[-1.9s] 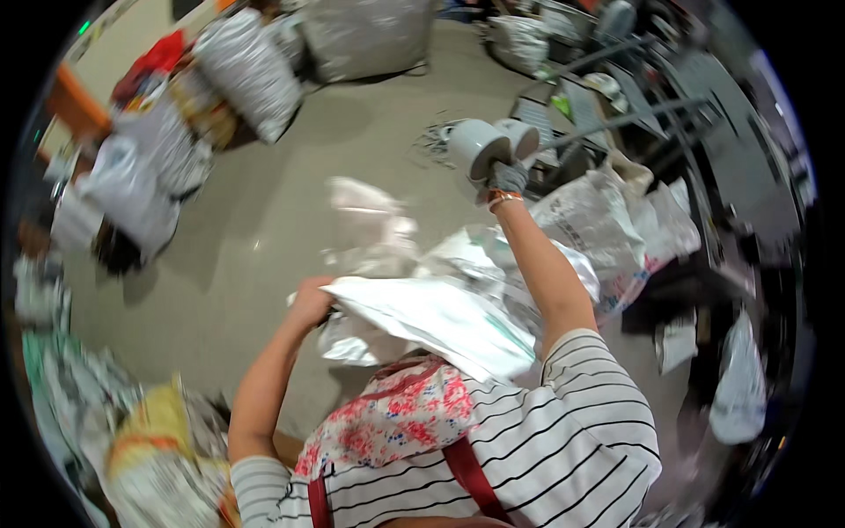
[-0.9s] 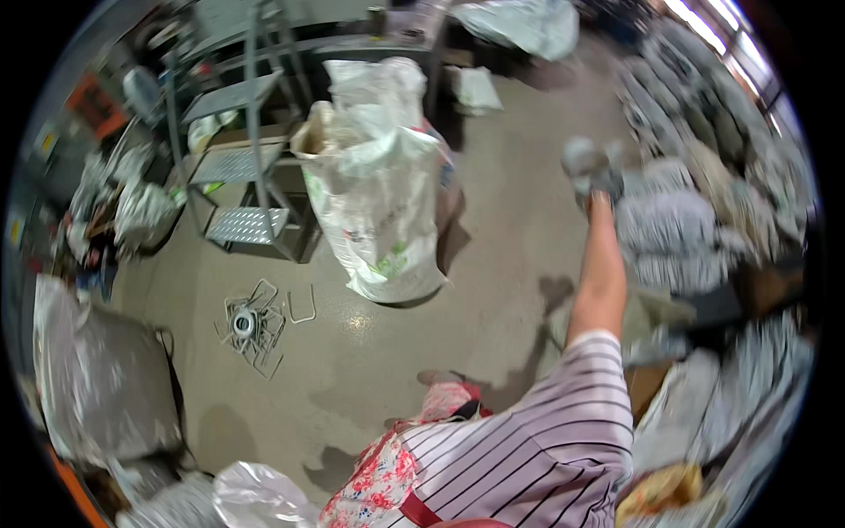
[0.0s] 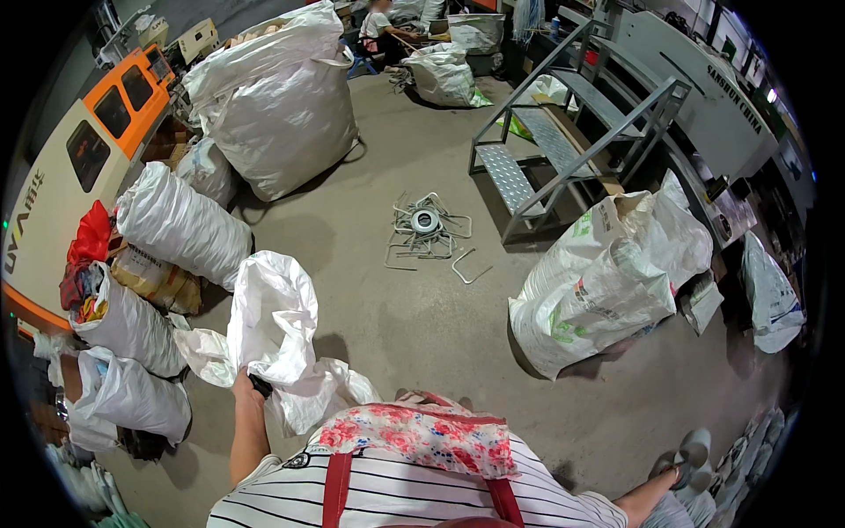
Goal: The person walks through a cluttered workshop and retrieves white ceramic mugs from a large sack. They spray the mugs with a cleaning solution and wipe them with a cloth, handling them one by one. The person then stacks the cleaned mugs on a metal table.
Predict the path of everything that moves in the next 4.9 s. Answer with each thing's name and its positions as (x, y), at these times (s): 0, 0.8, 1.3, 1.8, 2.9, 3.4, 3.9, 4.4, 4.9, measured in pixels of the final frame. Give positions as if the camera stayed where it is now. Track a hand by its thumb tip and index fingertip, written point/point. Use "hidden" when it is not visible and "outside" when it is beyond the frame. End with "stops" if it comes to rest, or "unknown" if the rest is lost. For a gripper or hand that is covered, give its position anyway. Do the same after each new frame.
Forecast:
bundle of empty white woven sacks: (271, 343) (262, 331) (250, 279) (282, 169) (378, 55) (386, 42) stops
pale grey cup with printed motif: (696, 441) (654, 442) (579, 229) (491, 93) (458, 18) (427, 6) (420, 9) (418, 16) (421, 21)
large pale grey cup: (695, 455) (653, 456) (556, 242) (475, 106) (453, 34) (426, 17) (418, 21) (413, 25) (413, 28)
small pale grey cup: (664, 466) (619, 463) (533, 266) (450, 118) (438, 33) (412, 19) (409, 22) hidden hidden
small black round cap: (260, 385) (257, 375) (234, 326) hidden hidden hidden hidden hidden hidden
left hand: (246, 364)/(252, 359) (243, 354)/(248, 351) (225, 303)/(226, 299) (241, 191)/(243, 188) (361, 56)/(364, 56) (365, 45)/(366, 46) (363, 43)/(363, 45) (373, 39)/(372, 41) (373, 38)/(372, 39)
right hand: (692, 390)/(696, 391) (647, 400)/(644, 395) (570, 243)/(565, 238) (468, 112)/(469, 104) (445, 35)/(450, 27) (426, 14)/(426, 13) (421, 16)/(419, 17) (417, 22)/(420, 21) (418, 26)/(421, 26)

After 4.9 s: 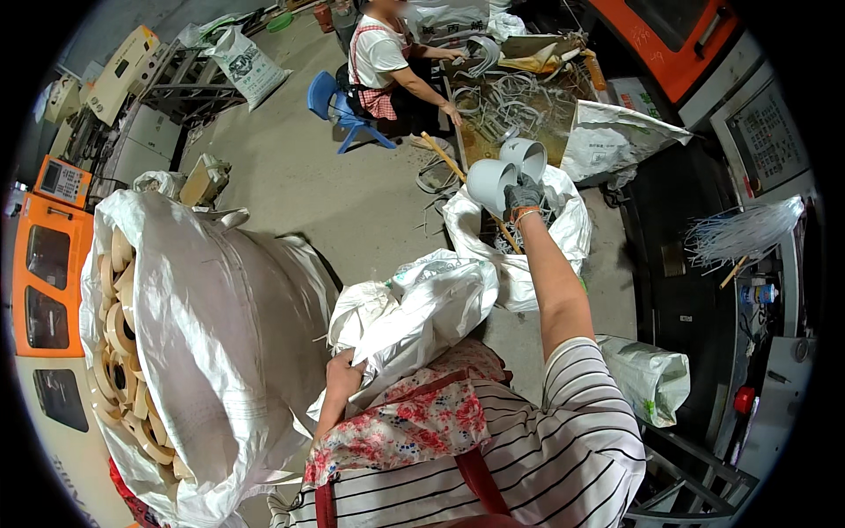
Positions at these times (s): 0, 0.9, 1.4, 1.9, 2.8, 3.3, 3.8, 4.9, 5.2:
bundle of empty white woven sacks: (409, 310) (411, 310) (342, 309) (328, 287) (259, 160) (196, 167) (195, 143) (269, 93) (276, 110)
pale grey cup with printed motif: (523, 158) (534, 167) (538, 178) (519, 185) (347, 85) (303, 51) hidden (319, 93) (320, 100)
large pale grey cup: (492, 185) (503, 189) (508, 191) (491, 197) (346, 104) (301, 64) (287, 65) (332, 75) (328, 80)
small pale grey cup: hidden hidden hidden (482, 222) (330, 124) (289, 81) (275, 81) (331, 73) (326, 81)
small black round cap: hidden hidden hidden hidden hidden (206, 181) (199, 154) hidden hidden
left hand: (365, 362)/(363, 352) (362, 356)/(360, 348) (295, 355)/(296, 352) (284, 328)/(285, 327) (231, 189)/(235, 184) (192, 175)/(198, 176) (194, 146)/(197, 149) (264, 100)/(265, 106) (274, 116)/(275, 120)
right hand: (510, 187)/(517, 176) (519, 192)/(523, 183) (517, 199)/(522, 197) (499, 205)/(501, 201) (336, 104)/(340, 105) (293, 66)/(296, 66) (283, 64)/(286, 66) (323, 88)/(323, 86) (317, 104)/(318, 102)

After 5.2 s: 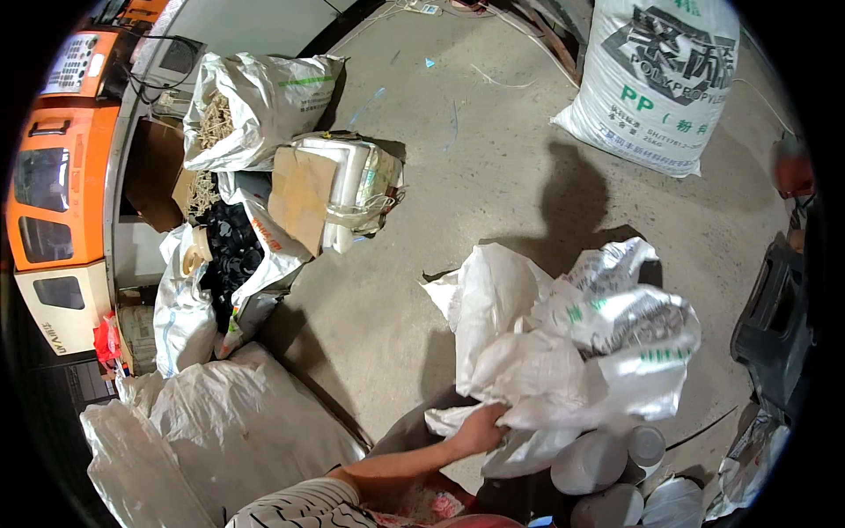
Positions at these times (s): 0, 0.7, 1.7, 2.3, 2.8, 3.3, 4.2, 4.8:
bundle of empty white woven sacks: (561, 346) (555, 335) (605, 440) hidden hidden hidden hidden hidden
pale grey cup with printed motif: (589, 462) (594, 451) hidden hidden hidden hidden hidden outside
large pale grey cup: (609, 510) hidden hidden hidden hidden hidden hidden outside
small pale grey cup: (643, 450) (647, 435) outside hidden hidden hidden hidden outside
left hand: (508, 428)/(509, 409) (509, 428)/(512, 408) outside unknown
right hand: (587, 442)/(596, 436) (578, 404)/(587, 397) unknown

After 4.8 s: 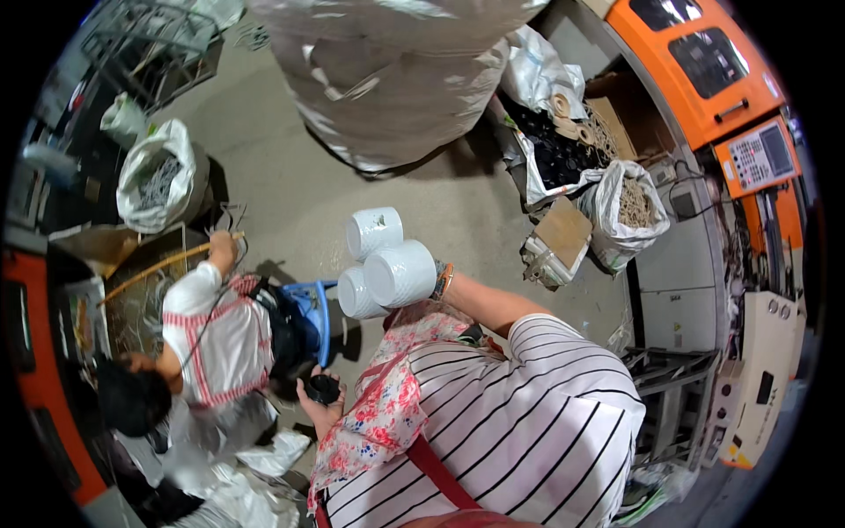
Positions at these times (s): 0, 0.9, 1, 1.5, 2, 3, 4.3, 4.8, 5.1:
pale grey cup with printed motif: (375, 232) (454, 115) (413, 101) (226, 67) (167, 39) (111, 62) (69, 134) stops
large pale grey cup: (400, 273) (474, 154) (439, 138) (249, 80) (178, 46) (127, 53) (70, 125) (66, 116) (66, 116)
small pale grey cup: (359, 292) (431, 149) (395, 139) (221, 102) (159, 61) (119, 65) (64, 123) stops
small black round cap: (321, 389) (351, 129) (323, 132) (231, 149) hidden hidden hidden hidden hidden
left hand: (297, 379)/(317, 369) (332, 122)/(349, 118) (304, 127)/(319, 121) (223, 142)/(237, 142) (195, 80)/(203, 89) (105, 68)/(103, 71) (68, 132)/(70, 135) (69, 133)/(70, 138) (77, 132)/(77, 135)
right hand: (382, 294)/(368, 267) (452, 149)/(453, 143) (408, 133)/(410, 126) (227, 89)/(227, 84) (166, 54)/(165, 51) (125, 58)/(119, 60) (63, 131)/(64, 132) (54, 148)/(45, 150) (49, 160)/(44, 159)

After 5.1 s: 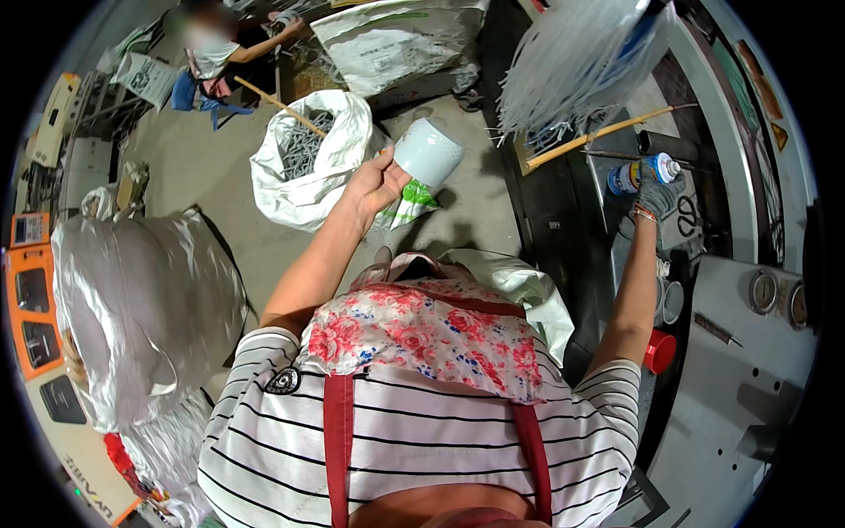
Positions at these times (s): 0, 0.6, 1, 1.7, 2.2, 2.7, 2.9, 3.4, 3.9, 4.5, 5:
pale grey cup with printed motif: (428, 152) (396, 145) (354, 150) (331, 158) (354, 167) (424, 189) (428, 193) (454, 195) (479, 200) stops
blue aerosol spray can: (642, 174) (514, 259) (450, 247) (402, 225) (411, 223) (441, 250) (452, 251) (475, 272) (491, 270) stops
left hand: (390, 145)/(404, 146) (358, 147)/(375, 142) (344, 169)/(354, 165) (321, 175)/(330, 169) (347, 178)/(353, 176) (411, 183)/(407, 189) (419, 182)/(418, 189) (448, 185)/(442, 194) (472, 193)/(467, 191) (478, 202)/(469, 201) (481, 203)/(468, 209)
right hand: (644, 161)/(675, 169) (557, 249)/(570, 189) (478, 211)/(485, 173) (419, 202)/(430, 153) (414, 201)/(434, 154) (424, 230)/(433, 199) (437, 231)/(456, 198) (463, 237)/(497, 209) (484, 239)/(511, 212) (479, 239)/(503, 211) (482, 235)/(504, 209)

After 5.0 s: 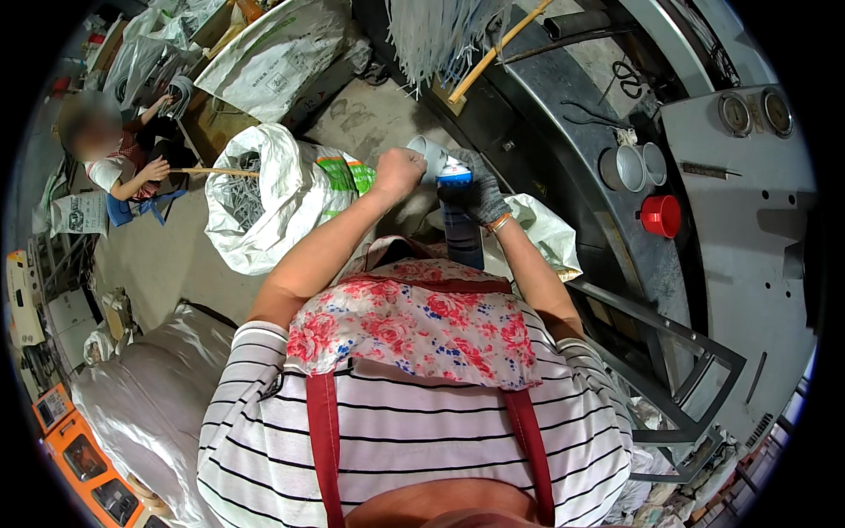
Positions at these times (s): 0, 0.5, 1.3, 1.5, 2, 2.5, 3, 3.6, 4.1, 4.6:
pale grey cup with printed motif: (426, 160) (429, 159) (434, 156) (433, 156) (431, 161) (417, 160) (413, 163) (412, 164) (399, 172) (371, 198)
blue aerosol spray can: (461, 214) (461, 214) (468, 211) (469, 211) (472, 213) (460, 212) (456, 212) (455, 212) (539, 141) (580, 64)
left hand: (424, 161)/(415, 172) (425, 161)/(418, 171) (429, 161)/(424, 173) (428, 161)/(424, 171) (419, 164)/(415, 175) (414, 164)/(406, 172) (411, 169)/(409, 174) (411, 169)/(409, 175) (389, 175)/(384, 183) (356, 208)/(360, 213)
right hand: (440, 190)/(448, 155) (444, 187)/(457, 157) (456, 191)/(466, 156) (458, 191)/(468, 158) (479, 192)/(476, 157) (441, 191)/(452, 156) (435, 194)/(444, 159) (435, 196)/(442, 160) (529, 127)/(567, 106) (572, 46)/(605, 45)

